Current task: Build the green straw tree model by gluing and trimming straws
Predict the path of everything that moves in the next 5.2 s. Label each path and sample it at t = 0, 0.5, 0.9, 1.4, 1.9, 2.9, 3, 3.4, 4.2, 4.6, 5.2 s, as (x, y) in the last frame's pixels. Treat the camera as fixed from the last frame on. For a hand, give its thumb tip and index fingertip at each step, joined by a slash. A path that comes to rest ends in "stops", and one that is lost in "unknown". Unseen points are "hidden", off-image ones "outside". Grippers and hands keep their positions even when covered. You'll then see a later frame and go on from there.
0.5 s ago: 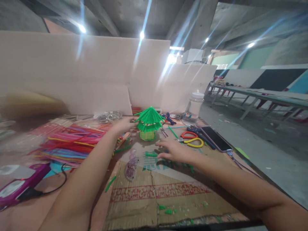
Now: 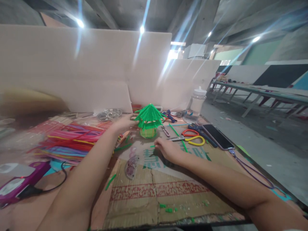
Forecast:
green straw tree model: (149, 121) (150, 120) (150, 120) (152, 126) (155, 127) (152, 128) (152, 128) (152, 128) (153, 128) (152, 129) (150, 130)
short green straw piece: (153, 148) (173, 122) (164, 125) (171, 132) (170, 127) (162, 125) (162, 125) (162, 126) (165, 122) hidden hidden
left hand: (142, 122)/(141, 117) (143, 124)/(143, 114) (143, 124)/(144, 117) (142, 123)/(145, 118) (153, 117)/(153, 108) (152, 117)/(149, 111) (152, 117)/(149, 111) (152, 117)/(150, 111) (151, 117)/(151, 110) (148, 116)/(150, 110) (150, 117)/(150, 113)
right hand: (156, 146)/(155, 147) (171, 125)/(171, 128) (163, 121)/(163, 125) (170, 134)/(171, 136) (171, 131)/(173, 131) (166, 132)/(164, 129) (166, 132)/(164, 130) (166, 132)/(164, 132) (167, 126)/(168, 129) (166, 136)/(163, 137) (157, 147)/(155, 151)

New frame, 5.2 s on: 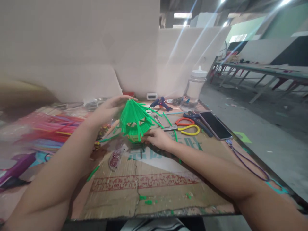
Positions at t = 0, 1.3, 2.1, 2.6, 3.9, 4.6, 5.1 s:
left hand: (131, 105)/(134, 101) (128, 103)/(135, 97) (134, 108)/(137, 99) (135, 108)/(137, 100) stops
right hand: (144, 138)/(142, 142) (155, 126)/(151, 127) (151, 126)/(155, 134) (149, 124)/(155, 128) (148, 123)/(156, 127) (151, 119)/(154, 123) (149, 124)/(153, 126)

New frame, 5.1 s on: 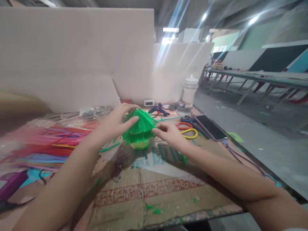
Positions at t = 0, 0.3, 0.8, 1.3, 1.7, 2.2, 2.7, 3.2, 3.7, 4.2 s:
blue hot glue gun: (158, 109) (158, 109) (158, 109) (158, 109) (163, 107) (177, 114) (172, 123) stops
right hand: (151, 130)/(155, 132) (153, 126)/(156, 130) (163, 115)/(169, 121) (159, 115)/(162, 110) (160, 111)/(162, 111) (171, 123)/(172, 124) (165, 132)/(169, 129) stops

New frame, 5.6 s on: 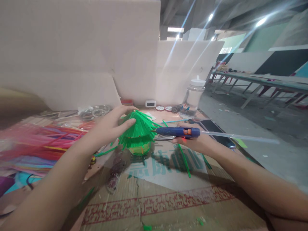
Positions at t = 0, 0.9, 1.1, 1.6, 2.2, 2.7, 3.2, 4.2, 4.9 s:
blue hot glue gun: (178, 132) (166, 110) (161, 112) (161, 114) stops
right hand: (170, 141)/(178, 138) (165, 114)/(165, 112) (159, 117)/(161, 115) (171, 116)/(173, 118) (153, 135)/(154, 132) (152, 136)/(151, 135) (154, 133)/(155, 135) (153, 138)/(152, 135) (150, 134)/(156, 140)

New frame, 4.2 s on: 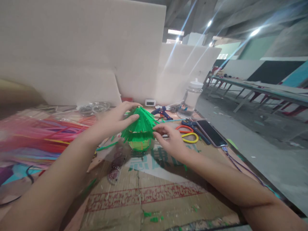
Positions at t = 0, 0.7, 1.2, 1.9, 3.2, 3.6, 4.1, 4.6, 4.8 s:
left hand: (140, 116)/(141, 107) (140, 116)/(142, 107) (147, 124)/(145, 107) (147, 123)/(144, 108) (152, 130)/(145, 101) (151, 129)/(145, 100) (151, 132)/(147, 100) (149, 134)/(145, 100) (149, 134)/(146, 100)
right hand: (154, 133)/(153, 131) (152, 129)/(158, 135) (151, 131)/(157, 136) (152, 131)/(155, 136) (154, 131)/(156, 130) (154, 131)/(156, 130) (152, 133)/(154, 134) (153, 130)/(157, 136) (155, 128)/(158, 137)

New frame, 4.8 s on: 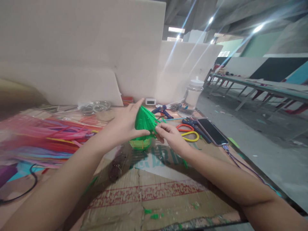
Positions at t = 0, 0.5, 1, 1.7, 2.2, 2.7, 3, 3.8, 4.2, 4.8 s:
green straw tree model: (142, 129) (143, 129) (144, 128) (145, 128) (142, 128) (142, 127) (143, 126) (130, 120) stops
yellow-handled scissors: (188, 135) (188, 135) (188, 135) (188, 135) (188, 135) (178, 133) (177, 132) (178, 141) stops
left hand: (150, 132)/(146, 99) (150, 132)/(145, 99) (150, 128)/(146, 99) (150, 126)/(147, 100) (147, 117)/(144, 100) (140, 133)/(144, 110) (139, 125)/(144, 106) (126, 117)/(134, 104) (127, 117)/(136, 104) (128, 118)/(138, 105)
right hand: (155, 126)/(159, 135) (153, 131)/(158, 125) (156, 129)/(157, 127) (156, 129)/(156, 127) (165, 121)/(166, 123) (186, 137)/(175, 132) (184, 136)/(174, 131) (180, 152)/(173, 145) (178, 149)/(173, 143) (176, 147)/(172, 143)

